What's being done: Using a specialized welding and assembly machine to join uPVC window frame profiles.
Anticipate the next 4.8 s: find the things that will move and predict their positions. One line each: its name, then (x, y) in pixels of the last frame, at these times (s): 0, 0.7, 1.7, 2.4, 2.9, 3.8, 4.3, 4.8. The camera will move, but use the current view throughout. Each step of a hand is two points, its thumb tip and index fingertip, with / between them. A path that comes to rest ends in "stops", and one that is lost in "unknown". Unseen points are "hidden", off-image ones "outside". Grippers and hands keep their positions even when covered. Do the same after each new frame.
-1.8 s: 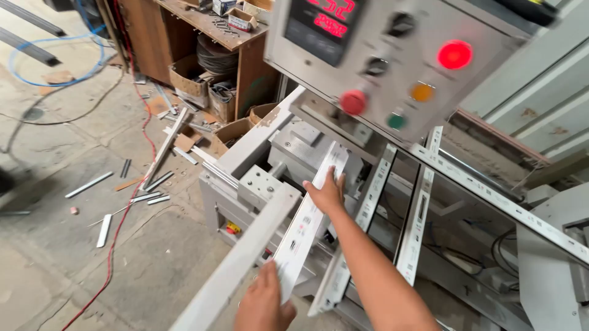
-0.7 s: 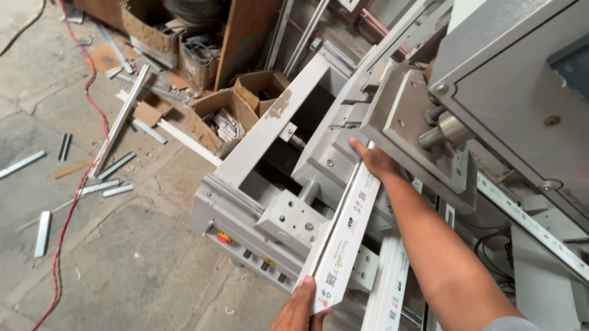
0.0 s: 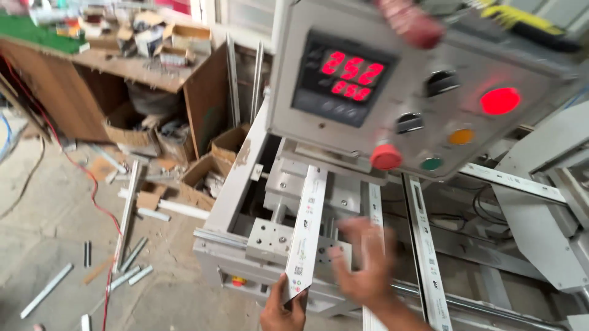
short white mitred uPVC profile: (306, 230) (310, 237) (308, 234) (310, 232) (308, 232) (308, 240) stops
right hand: (336, 248)/(345, 226) (460, 150)/(482, 117) (449, 156)/(484, 117) (455, 142)/(485, 117) (459, 140)/(486, 118) (457, 149)/(499, 119) (440, 169)/(484, 121) (423, 161)/(469, 123)

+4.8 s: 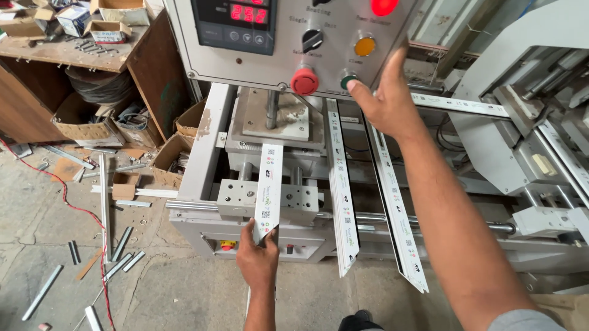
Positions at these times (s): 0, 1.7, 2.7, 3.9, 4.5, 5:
short white mitred uPVC profile: (565, 156) (565, 156) outside outside stops
right hand: (352, 84)/(389, 33) outside outside outside stops

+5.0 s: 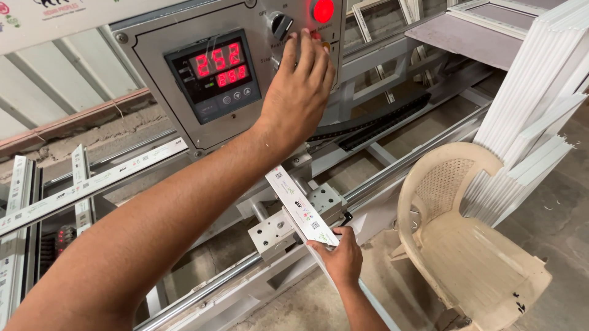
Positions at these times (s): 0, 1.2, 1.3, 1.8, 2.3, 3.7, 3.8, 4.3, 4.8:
left hand: (317, 92)/(320, 50) outside outside outside outside outside outside outside outside

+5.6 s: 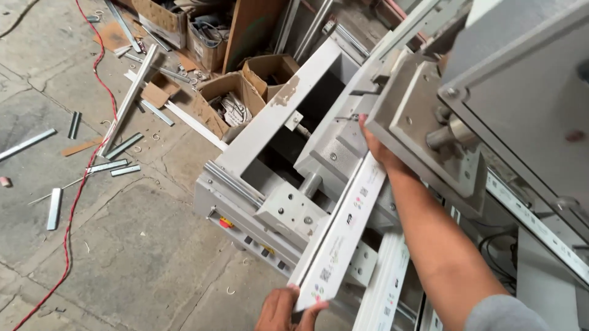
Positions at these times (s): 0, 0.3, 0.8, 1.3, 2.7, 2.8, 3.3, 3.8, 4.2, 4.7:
short white mitred uPVC profile: (342, 230) (337, 229) (343, 211) (342, 228) (330, 243) (329, 243) (331, 242) (337, 249) (344, 246) (348, 239)
left hand: (324, 304)/(297, 292) (321, 302)/(292, 287) (307, 289)/(286, 281) (312, 294)/(285, 290) (310, 295)/(283, 292) (310, 295)/(283, 292) (311, 293)/(282, 292) (316, 297)/(283, 293) (321, 291)/(292, 287) (322, 285)/(292, 282)
right hand: (358, 116)/(370, 108) (357, 117)/(373, 104) (300, 248)/(317, 212) outside outside outside outside (477, 303)/(568, 272) outside outside

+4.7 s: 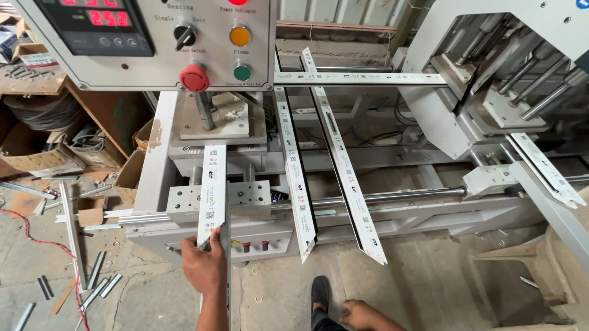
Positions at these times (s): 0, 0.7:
right hand: (341, 319)/(343, 311) (340, 306)/(342, 298)

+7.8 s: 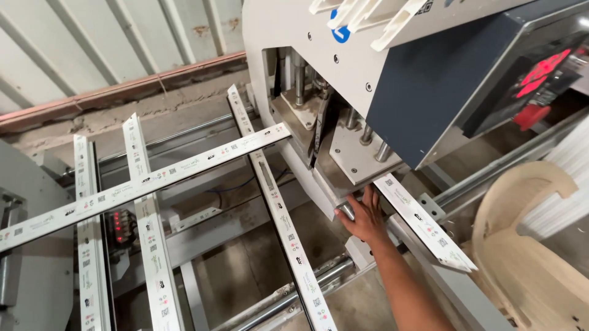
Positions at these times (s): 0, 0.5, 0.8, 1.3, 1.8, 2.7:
long white mitred uPVC profile: (152, 234) (152, 234) (152, 234) (152, 234) (152, 274) (181, 267)
small cream block: hidden hidden (356, 224) outside outside outside
right hand: (337, 213)/(346, 195) (336, 214)/(343, 203) (356, 244)/(350, 230) outside outside outside

